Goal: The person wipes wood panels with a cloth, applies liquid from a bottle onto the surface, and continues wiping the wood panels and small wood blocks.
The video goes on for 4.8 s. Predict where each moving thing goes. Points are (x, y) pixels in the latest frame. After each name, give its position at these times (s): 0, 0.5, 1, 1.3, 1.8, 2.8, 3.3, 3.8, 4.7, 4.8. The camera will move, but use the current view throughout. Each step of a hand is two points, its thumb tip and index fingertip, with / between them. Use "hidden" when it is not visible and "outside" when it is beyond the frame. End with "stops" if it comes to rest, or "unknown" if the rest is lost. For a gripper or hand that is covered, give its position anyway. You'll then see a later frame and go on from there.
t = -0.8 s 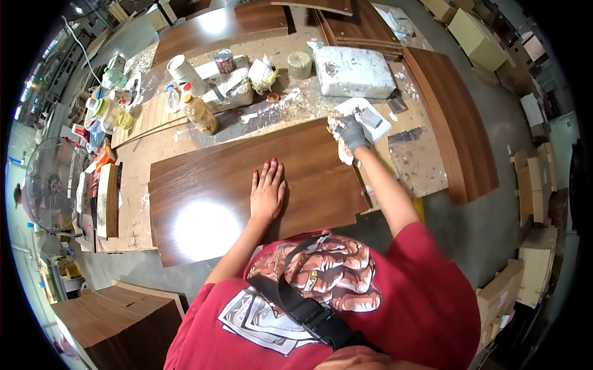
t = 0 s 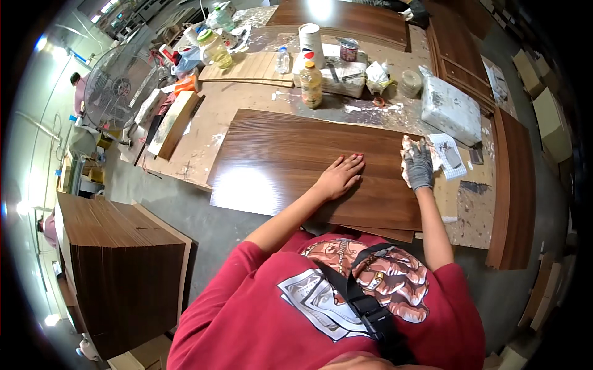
stained white cloth: (412, 159) (319, 160) (415, 218) (350, 196) (426, 222) (339, 170) (309, 160) (301, 154) (298, 156) (297, 156)
glossy dark brown wood panel: (317, 168) (326, 175) (327, 172) (330, 171) (328, 169) (331, 178) (331, 178) (309, 172) (304, 167) (303, 168)
small gray-white sanding pad: (451, 155) (451, 155) (451, 155) (451, 155) (451, 155) (451, 155) (457, 164) (343, 117) (255, 107) (258, 107)
left hand: (357, 179)/(361, 161) (217, 194)/(208, 191) (213, 186)/(218, 203) (218, 178)/(225, 195) (222, 182)/(218, 200) (308, 173)/(311, 146) (306, 171)/(304, 150) (299, 165)/(297, 147) (302, 164)/(301, 150) (302, 164)/(301, 149)
right hand: (405, 152)/(409, 139) (313, 160)/(308, 154) (403, 199)/(414, 191) (336, 194)/(339, 184) (433, 211)/(435, 207) (340, 166)/(343, 154) (455, 163)/(458, 161) (358, 121)/(358, 116) (258, 109)/(269, 104) (262, 109)/(271, 105)

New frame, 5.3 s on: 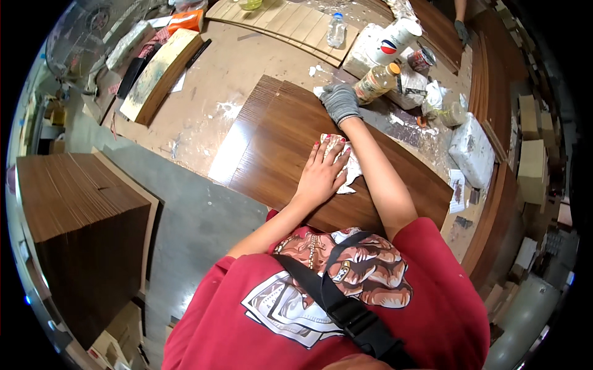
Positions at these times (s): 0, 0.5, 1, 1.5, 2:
glossy dark brown wood panel: (337, 162) (340, 172) (345, 179) stops
small gray-white sanding pad: (320, 92) (373, 119) (406, 141) (429, 164) (447, 184)
right hand: (319, 90)/(325, 92) (364, 116)/(368, 117) (394, 141)/(396, 138) (419, 161)/(421, 159) (440, 183)/(443, 182)

